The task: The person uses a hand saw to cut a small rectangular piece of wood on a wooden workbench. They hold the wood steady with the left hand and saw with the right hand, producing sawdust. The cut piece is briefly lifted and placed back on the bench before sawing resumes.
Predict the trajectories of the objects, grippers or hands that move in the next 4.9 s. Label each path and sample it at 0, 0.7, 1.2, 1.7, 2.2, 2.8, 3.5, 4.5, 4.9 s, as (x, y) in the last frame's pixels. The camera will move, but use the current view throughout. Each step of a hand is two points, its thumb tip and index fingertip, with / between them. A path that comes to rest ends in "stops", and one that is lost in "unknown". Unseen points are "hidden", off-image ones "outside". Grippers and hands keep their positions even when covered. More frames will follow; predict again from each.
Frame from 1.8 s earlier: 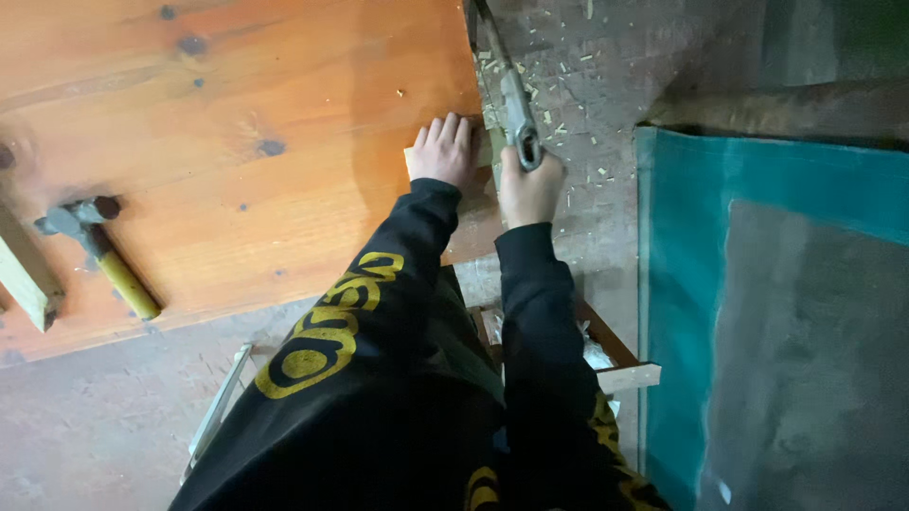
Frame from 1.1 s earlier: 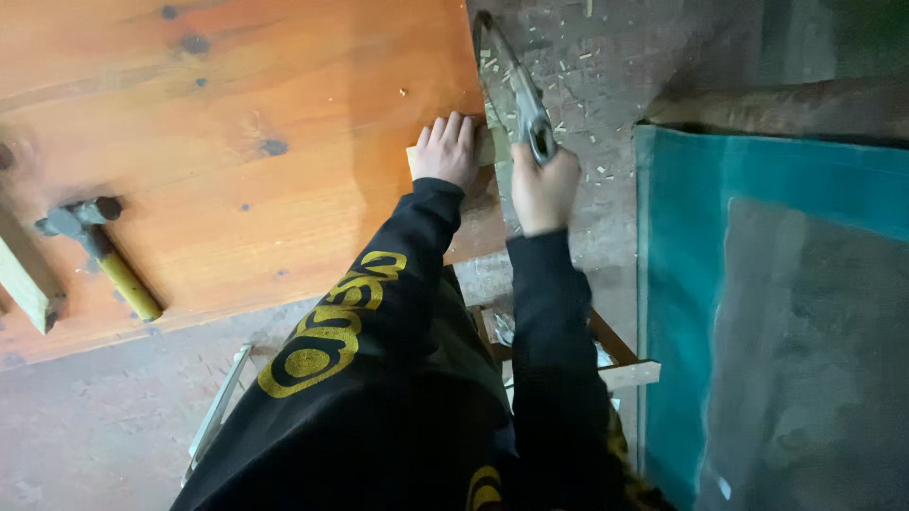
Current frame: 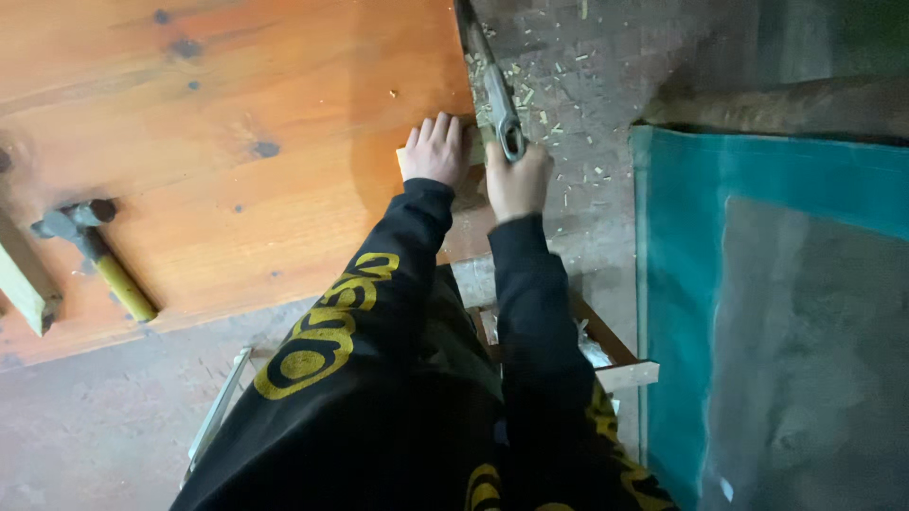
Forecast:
gray metal hacksaw: (494, 78) (511, 94) (552, 109) (526, 117) (532, 111) (522, 102) (535, 86) (510, 85) (511, 96)
right hand: (492, 149)/(501, 164) (506, 172)/(512, 191) (534, 174)/(548, 203) (520, 195)/(526, 226) (526, 181)/(523, 212) (516, 170)/(528, 202) (515, 125)/(526, 150) (511, 135)/(533, 161) (499, 153)/(509, 181)

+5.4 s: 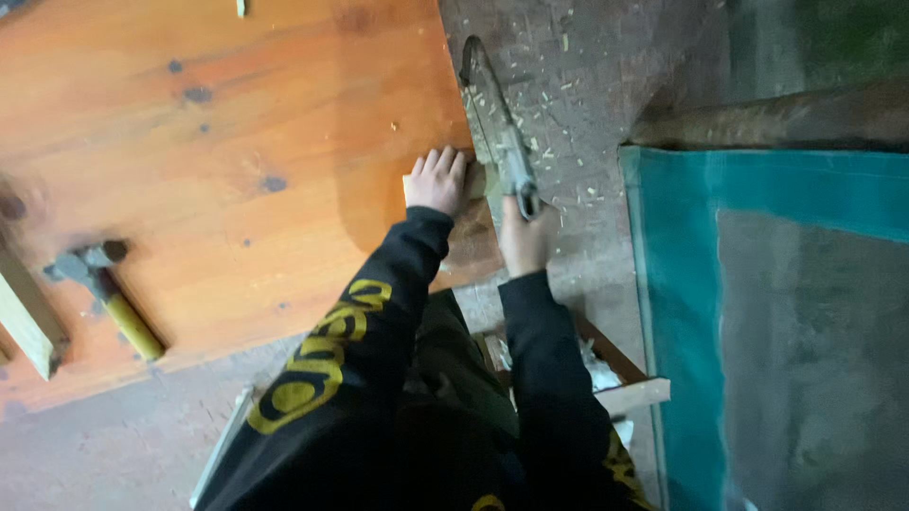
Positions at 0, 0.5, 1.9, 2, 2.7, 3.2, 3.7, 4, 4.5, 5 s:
gray metal hacksaw: (508, 136) (519, 143) (509, 133) (501, 112) (501, 115) (500, 117) (508, 139) (516, 134) (489, 107) (499, 116)
right hand: (507, 195)/(520, 203) (515, 212)/(518, 222) (503, 199)/(508, 209) (499, 171)/(497, 180) (509, 175)/(506, 197) (496, 177)/(497, 182) (496, 208)/(510, 210) (508, 201)/(512, 222) (492, 161)/(496, 173) (501, 176)/(503, 192)

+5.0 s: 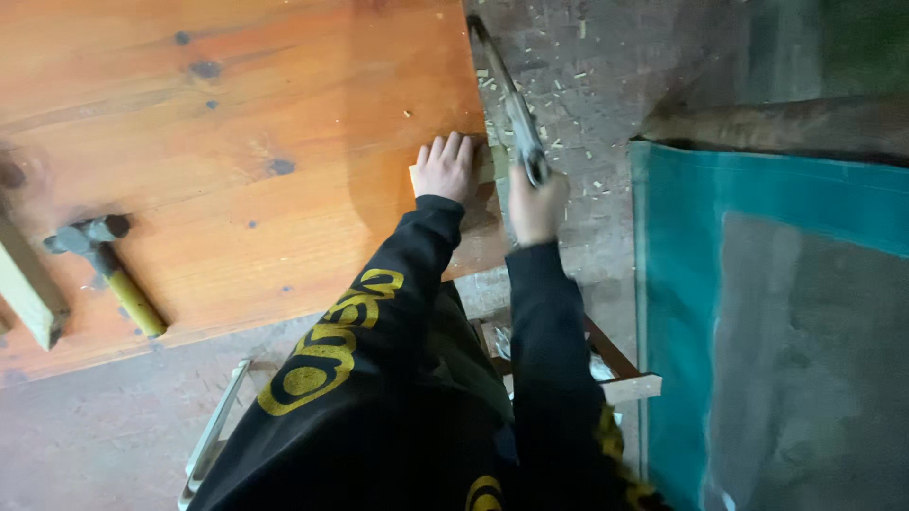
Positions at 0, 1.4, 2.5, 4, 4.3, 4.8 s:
gray metal hacksaw: (516, 108) (568, 161) (523, 115) (571, 163) (571, 151) (533, 111)
small rectangular wood piece: (452, 170) (457, 176) (455, 175) (466, 185) (467, 179) (468, 171)
left hand: (469, 151)/(466, 149) (477, 155)/(474, 154) (473, 161)/(477, 149) (478, 182)/(474, 182) (480, 174)/(483, 166) (477, 190)/(474, 154)
right hand: (514, 171)/(514, 187) (562, 207)/(570, 233) (517, 176)/(517, 183) (561, 192)/(568, 221) (548, 178)/(558, 214) (514, 148)/(525, 180)

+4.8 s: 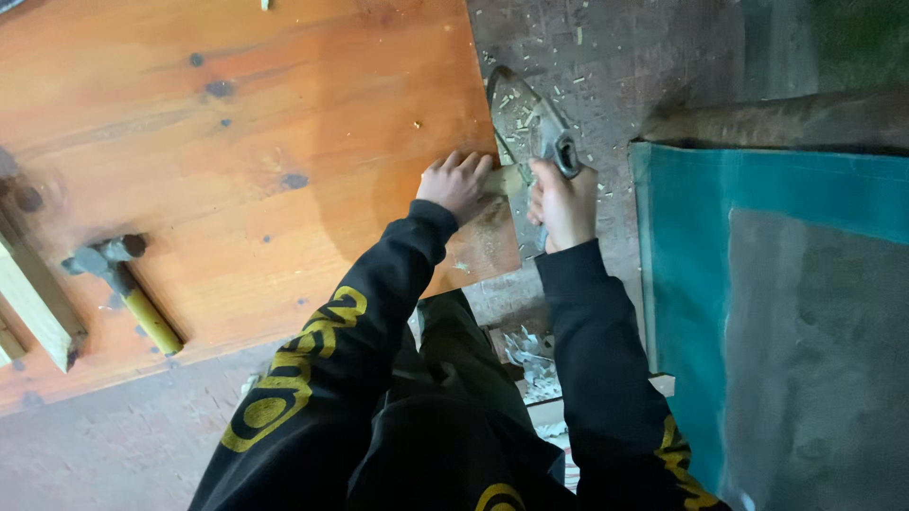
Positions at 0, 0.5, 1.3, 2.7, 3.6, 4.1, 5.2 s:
gray metal hacksaw: (547, 122) (556, 151) (546, 160) (547, 165) (539, 155) (539, 147) (535, 148)
small rectangular wood piece: (480, 182) (477, 195) (475, 195) (472, 199) (471, 203) (471, 205) (471, 195)
left hand: (489, 199)/(485, 165) (482, 193)/(489, 186) (484, 196)/(489, 187) (482, 197)/(488, 193) (485, 202)/(493, 196) (485, 200)/(493, 196) (488, 198)/(487, 181)
right hand: (529, 158)/(541, 189) (537, 203)/(545, 236) (529, 218)/(535, 250) (530, 219)/(541, 250) (532, 202)/(544, 230) (531, 195)/(535, 218) (518, 205)/(526, 233)

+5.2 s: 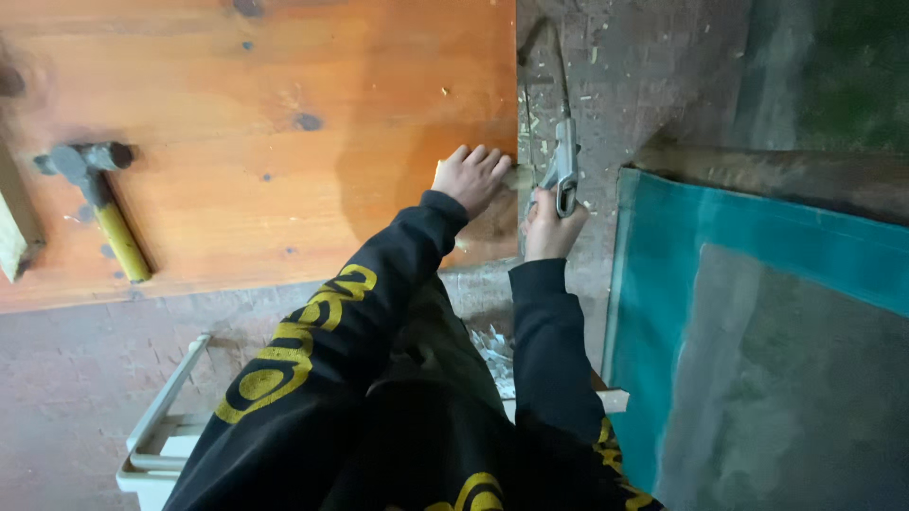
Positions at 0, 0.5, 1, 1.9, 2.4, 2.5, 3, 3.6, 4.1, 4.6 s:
gray metal hacksaw: (564, 133) (552, 110) (569, 130) (549, 115) (543, 114) (568, 123) (572, 121) (571, 124) (581, 129) (573, 123)
left hand: (497, 183)/(500, 165) (512, 173)/(503, 142) (500, 190)/(501, 163) (498, 185)/(502, 159) (497, 183)/(500, 160) (496, 184)/(499, 157) (497, 178)/(500, 162) (493, 184)/(495, 155) (499, 178)/(497, 160) (500, 188)/(505, 160)
right hand: (535, 188)/(540, 215) (535, 170)/(535, 190) (545, 178)/(545, 204) (533, 166)/(537, 176) (527, 170)/(546, 180) (544, 169)/(551, 196) (546, 162)/(556, 191) (540, 168)/(545, 200) (556, 160)/(560, 189) (554, 170)/(572, 183)

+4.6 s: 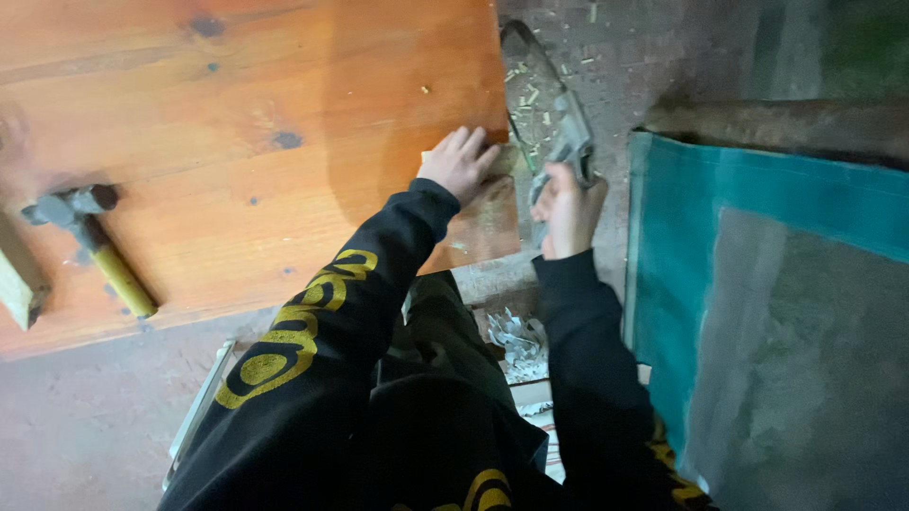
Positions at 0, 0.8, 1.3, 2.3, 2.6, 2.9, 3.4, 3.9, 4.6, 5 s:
gray metal hacksaw: (564, 111) (556, 131) (557, 133) (582, 125) (630, 133) (618, 162) (598, 169) (642, 215) (611, 203) (591, 181)
left hand: (495, 179)/(497, 151) (488, 173)/(489, 143) (485, 164)/(488, 146) (485, 176)/(487, 143) (500, 173)/(489, 140) (493, 178)/(487, 137) (485, 175)/(484, 138) (492, 161)/(490, 123) (482, 159)/(485, 123) (481, 176)/(488, 141)
right hand: (547, 163)/(568, 175) (536, 198)/(540, 220) (538, 202)/(540, 226) (592, 145)/(596, 169) (620, 182)/(626, 213) (599, 224)/(608, 255) (577, 236)/(586, 271) (617, 281)/(626, 319) (584, 272)/(595, 318) (567, 256)/(575, 301)

